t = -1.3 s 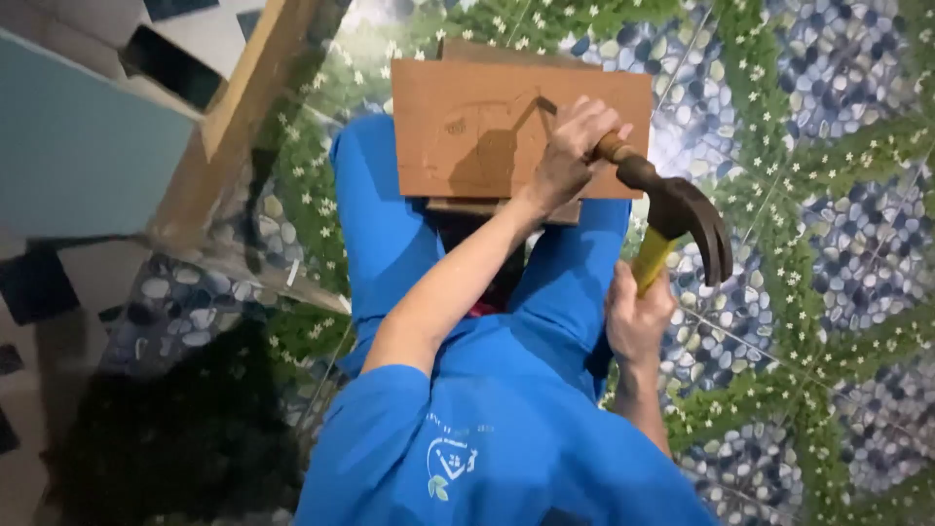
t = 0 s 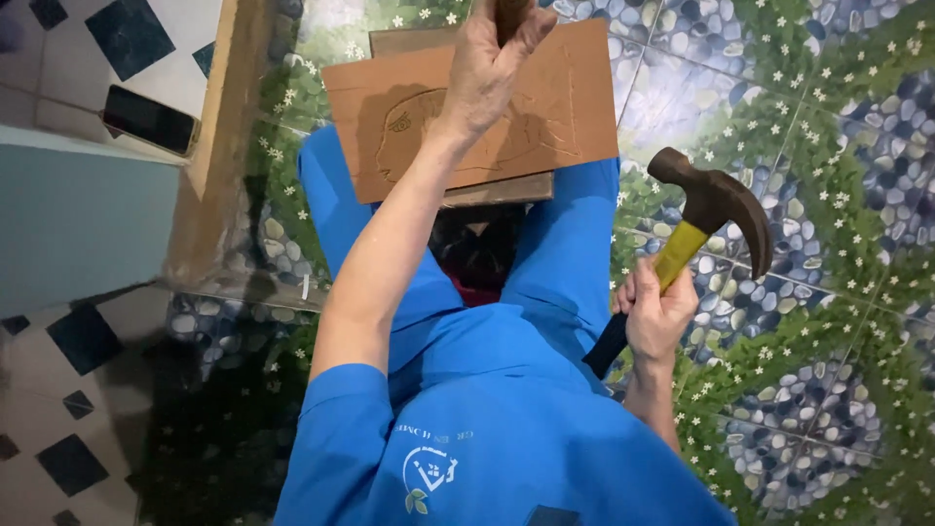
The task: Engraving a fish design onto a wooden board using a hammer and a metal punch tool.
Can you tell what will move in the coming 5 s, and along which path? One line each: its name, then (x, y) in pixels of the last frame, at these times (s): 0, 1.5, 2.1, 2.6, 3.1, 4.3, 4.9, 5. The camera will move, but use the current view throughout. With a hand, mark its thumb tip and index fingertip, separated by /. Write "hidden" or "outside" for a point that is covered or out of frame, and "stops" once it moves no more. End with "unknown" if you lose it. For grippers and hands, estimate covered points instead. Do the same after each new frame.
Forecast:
claw hammer with yellow and black handle: (678, 254) (662, 205) (694, 204) (670, 200) (658, 195) (683, 214) (692, 206) (671, 196)
metal punch with wooden handle: (508, 20) (567, 90) (562, 90) (558, 87) (552, 82) (562, 90) stops
left hand: (545, 22)/(541, 3) (596, 95)/(610, 84) (578, 103)/(606, 91) (581, 96)/(599, 93) (569, 94)/(593, 83) (588, 104)/(606, 94) (588, 108)/(597, 112) (585, 107)/(606, 108)
right hand: (644, 263)/(643, 270) (632, 220)/(629, 232) (650, 209)/(649, 233) (626, 213)/(626, 241) (625, 211)/(624, 228) (647, 225)/(646, 239) (650, 213)/(645, 238) (634, 213)/(632, 231)

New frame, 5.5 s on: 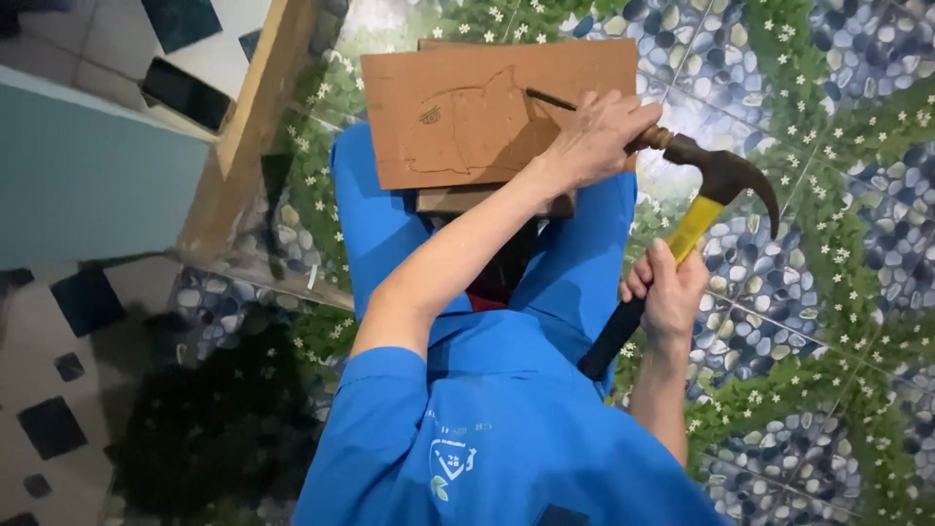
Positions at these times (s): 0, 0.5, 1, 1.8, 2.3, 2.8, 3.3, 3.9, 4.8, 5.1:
claw hammer with yellow and black handle: (692, 228) (693, 227) (722, 242) (694, 234) (696, 231) (679, 222) (720, 220) (656, 165) (723, 298) (702, 283)
metal punch with wooden handle: (599, 117) (597, 113) (597, 116) (595, 113) (595, 107) (586, 108) (549, 143) (375, 105) (538, 197) (576, 207)
brown wooden board with fish engraving: (501, 115) (501, 115) (501, 115) (501, 115) (501, 115) (501, 115) (501, 115) (490, 132) (498, 157) (498, 157)
left hand: (623, 138)/(645, 129) (610, 132)/(642, 125) (610, 138)/(635, 133) (592, 132)/(640, 123) (595, 122)/(644, 114) (592, 117)/(643, 104) (583, 164)/(604, 114) (387, 116)/(350, 76) (564, 223)/(557, 178) (627, 239)/(611, 225)
right hand: (656, 238)/(658, 260) (659, 239)/(664, 264) (684, 247)/(676, 268) (657, 242)/(650, 264) (656, 237)/(655, 262) (645, 234)/(651, 263) (676, 220)/(686, 227) (622, 180)/(631, 177) (697, 303)/(687, 303) (677, 294)/(669, 295)

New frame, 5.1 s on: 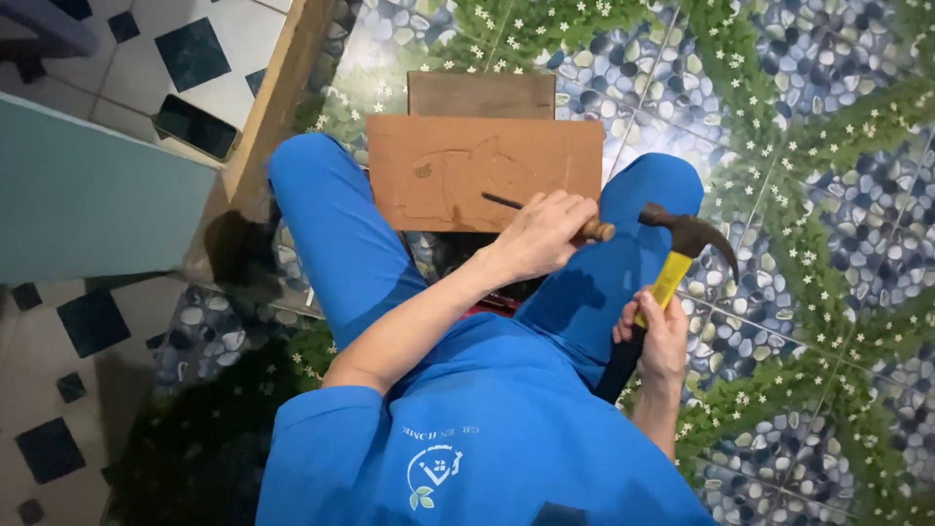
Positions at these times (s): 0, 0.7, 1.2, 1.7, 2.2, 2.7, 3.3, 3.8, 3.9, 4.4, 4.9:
claw hammer with yellow and black handle: (668, 281) (642, 267) (658, 266) (680, 275) (687, 273) (699, 278) (679, 274) (663, 272) (675, 270) (700, 276) (675, 278)
metal punch with wooden handle: (549, 215) (568, 186) (565, 196) (569, 184) (561, 181) (572, 188) (572, 185) (566, 181) (566, 177) (584, 186) (581, 186)
left hand: (596, 241)/(580, 229) (612, 209)/(598, 205) (598, 219)/(595, 213) (597, 195)/(599, 199) (587, 196)/(595, 192) (592, 215)/(604, 201) (602, 195)/(606, 197) (597, 189)/(602, 193) (598, 185)/(600, 189) (604, 205)/(619, 199) (604, 197)/(617, 198)
right hand: (647, 291)/(640, 293) (625, 274)/(622, 293) (642, 272)/(639, 289) (660, 284)/(656, 297) (665, 280)/(660, 290) (676, 285)/(670, 297) (657, 281)/(656, 295) (643, 280)/(640, 293) (653, 277)/(650, 291) (675, 284)/(668, 297) (656, 286)/(651, 299)

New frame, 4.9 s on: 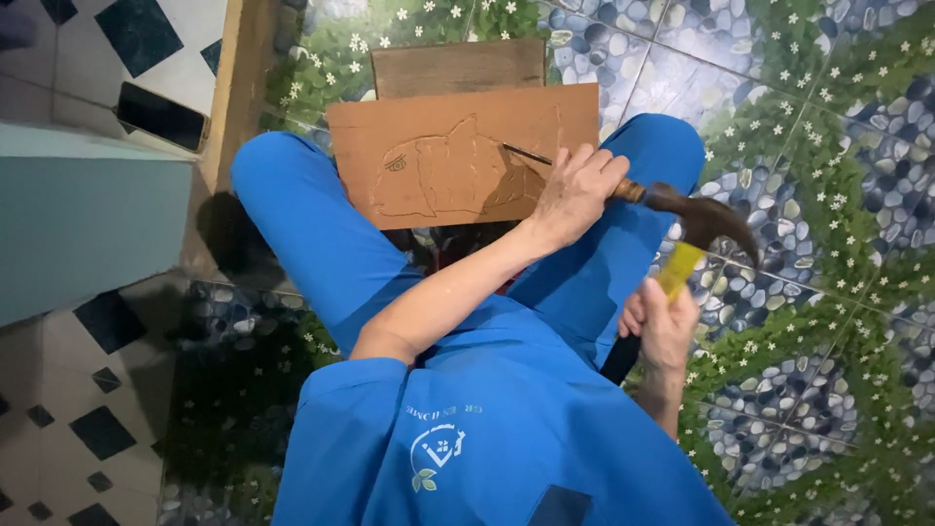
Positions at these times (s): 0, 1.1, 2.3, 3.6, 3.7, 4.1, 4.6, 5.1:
claw hammer with yellow and black handle: (675, 272) (688, 265) (661, 266) (679, 268) (686, 270) (659, 270) (654, 264) (699, 269)
metal punch with wooden handle: (574, 171) (560, 160) (565, 160) (561, 164) (563, 167) (557, 168) (555, 160) (562, 158)
left hand: (600, 182)/(613, 186) (590, 164)/(596, 172) (609, 170)/(595, 172) (590, 171)/(591, 179) (588, 176)/(592, 187) (596, 171)/(592, 186) (592, 170)/(593, 175) (598, 167)/(596, 175)
right hand: (654, 280)/(649, 293) (661, 273)/(657, 288) (634, 273)/(629, 288) (651, 273)/(644, 286) (656, 272)/(648, 287) (634, 275)/(627, 288) (628, 270)/(623, 284) (668, 274)/(660, 287)

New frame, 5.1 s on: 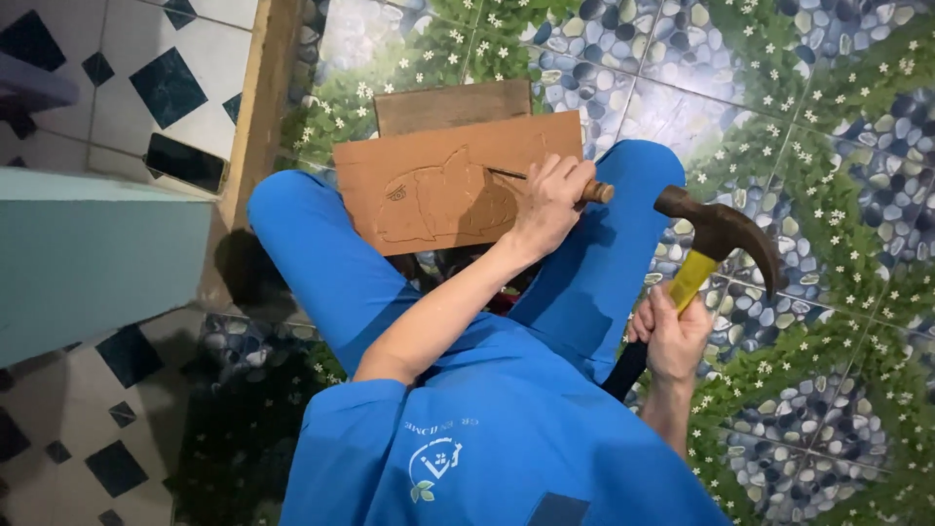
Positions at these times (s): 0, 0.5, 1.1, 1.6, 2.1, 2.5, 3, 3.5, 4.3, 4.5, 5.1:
claw hammer with yellow and black handle: (690, 281) (652, 268) (683, 261) (642, 253) (695, 275) (693, 280) (674, 271) (686, 273) (697, 296) (675, 289) (660, 283)
metal punch with wooden handle: (551, 181) (546, 178) (548, 174) (538, 177) (569, 189) (567, 192) (561, 189) (550, 180) (572, 193) (568, 189) (563, 193)
left hand: (586, 188)/(583, 195) (580, 186)/(580, 190) (585, 176)/(580, 181) (582, 180)/(573, 180) (595, 195)/(603, 202) (583, 196)/(599, 206) (584, 200)/(594, 203) (574, 168)/(583, 193) (599, 190)/(601, 211) (600, 188)/(601, 208) (590, 183)/(596, 211)
right hand: (660, 286)/(653, 299) (627, 275)/(625, 291) (655, 269)/(649, 288) (620, 262)/(619, 281) (669, 281)/(665, 295) (666, 289)/(662, 300) (649, 280)/(646, 292) (658, 281)/(654, 299) (669, 298)/(663, 308) (651, 296)/(647, 310) (636, 291)/(634, 310)

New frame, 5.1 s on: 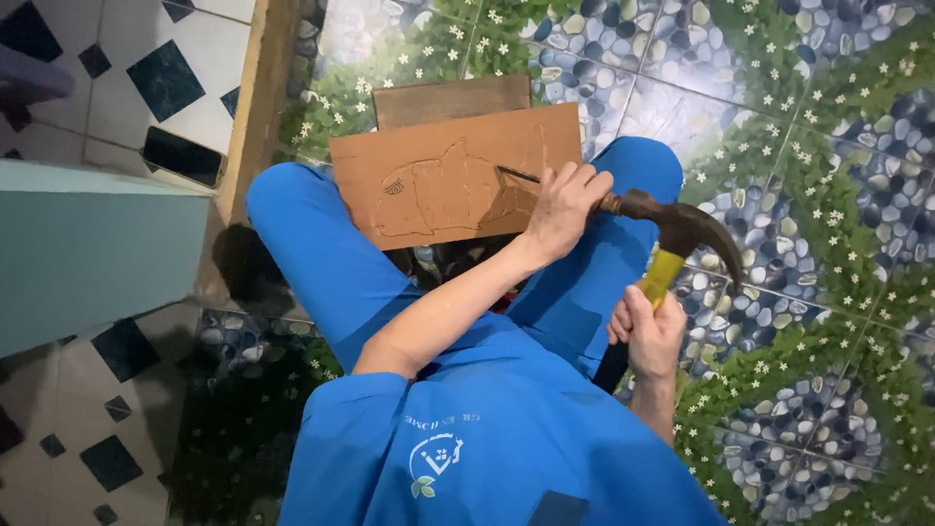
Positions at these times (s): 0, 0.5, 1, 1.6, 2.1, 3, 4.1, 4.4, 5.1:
claw hammer with yellow and black handle: (657, 279) (694, 294) (653, 282) (695, 290) (696, 297) (688, 276) (699, 241) (686, 239) (656, 259)
metal punch with wooden handle: (561, 187) (557, 188) (555, 184) (545, 176) (570, 184) (569, 179) (579, 164) (574, 161) (549, 174)
left hand: (588, 178)/(594, 206) (597, 188)/(586, 206) (592, 188)/(589, 203) (579, 187)/(578, 190) (602, 194)/(600, 200) (588, 186)/(600, 193) (607, 164)/(617, 164) (605, 161)/(610, 161) (569, 196)/(587, 185)
right hand: (634, 287)/(631, 306) (664, 297)/(661, 309) (627, 290)/(626, 305) (667, 294)/(663, 310) (669, 300)/(663, 317) (662, 283)/(658, 295) (673, 248)/(666, 268) (658, 247)/(652, 265) (633, 271)/(631, 286)

